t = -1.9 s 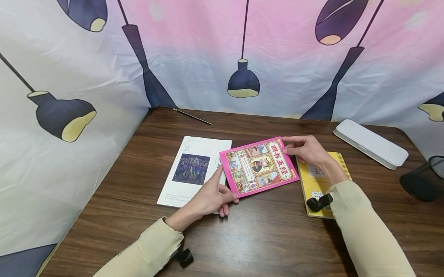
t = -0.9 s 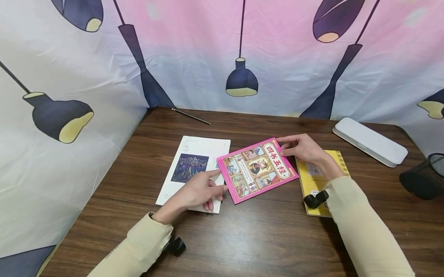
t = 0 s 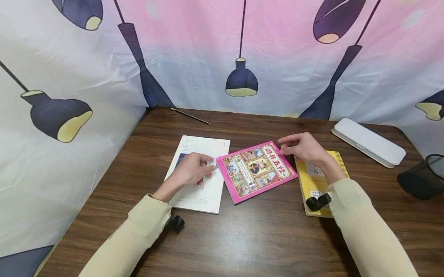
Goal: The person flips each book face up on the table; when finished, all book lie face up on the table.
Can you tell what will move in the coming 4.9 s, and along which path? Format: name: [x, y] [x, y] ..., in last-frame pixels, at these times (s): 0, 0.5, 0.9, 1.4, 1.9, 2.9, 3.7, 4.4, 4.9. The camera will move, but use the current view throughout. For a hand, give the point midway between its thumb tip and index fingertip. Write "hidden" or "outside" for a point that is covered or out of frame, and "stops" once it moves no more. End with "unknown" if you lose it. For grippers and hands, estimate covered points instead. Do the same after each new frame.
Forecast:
left hand: [208, 164] [211, 162] [212, 162] [213, 162] [211, 166] [213, 179] [216, 181] [222, 185] [226, 187]
right hand: [275, 146] [286, 157] [290, 168] [286, 173] [285, 171] [285, 163] [284, 161] [280, 155] [278, 153]

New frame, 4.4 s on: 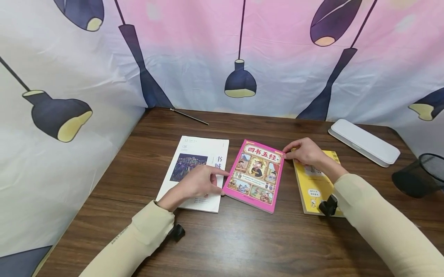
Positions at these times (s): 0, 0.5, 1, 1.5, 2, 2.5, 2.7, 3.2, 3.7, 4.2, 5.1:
left hand: [221, 185] [226, 186] [227, 190] [227, 192] [228, 191] [228, 190] [228, 190] [228, 190] [242, 182] [274, 187] [306, 206]
right hand: [278, 155] [276, 153] [277, 153] [275, 154] [274, 154] [274, 154] [274, 154] [274, 153] [291, 138] [321, 139] [332, 152]

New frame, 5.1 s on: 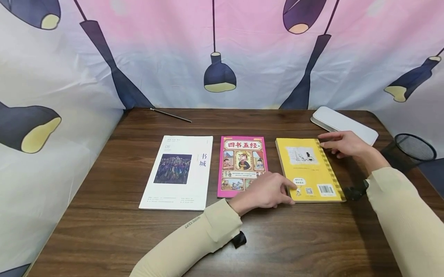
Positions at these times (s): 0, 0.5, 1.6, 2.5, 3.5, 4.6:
left hand: [291, 196] [290, 194] [288, 189] stops
right hand: [315, 141] [314, 141] [318, 140] [321, 138] [323, 134] [326, 131]

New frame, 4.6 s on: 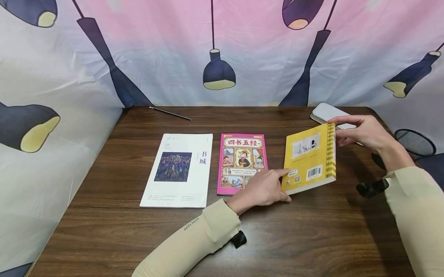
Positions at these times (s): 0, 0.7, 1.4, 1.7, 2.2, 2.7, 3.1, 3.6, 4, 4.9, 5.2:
yellow paperback book: [310, 158] [311, 151] [309, 148] [309, 147] [307, 150] [304, 154] [304, 154] [300, 158] [299, 158] stops
left hand: [286, 185] [283, 184] [277, 157] [277, 155] [274, 158] [272, 163] [273, 165] [270, 166] [267, 168] [258, 156] [256, 155]
right hand: [326, 128] [329, 121] [331, 118] [330, 119] [324, 124] [320, 132] [318, 134] [314, 138] [311, 139] [314, 137] [320, 140]

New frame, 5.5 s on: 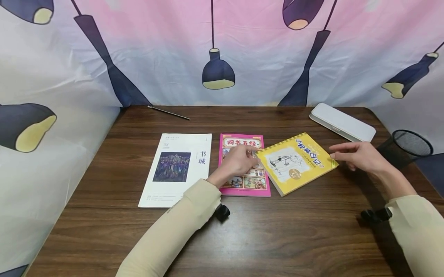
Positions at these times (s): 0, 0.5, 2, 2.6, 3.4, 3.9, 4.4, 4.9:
left hand: [254, 155] [254, 155] [259, 168] [264, 173] [272, 182] [275, 184] stops
right hand: [325, 152] [327, 164] [323, 152] [318, 145] [310, 141] stops

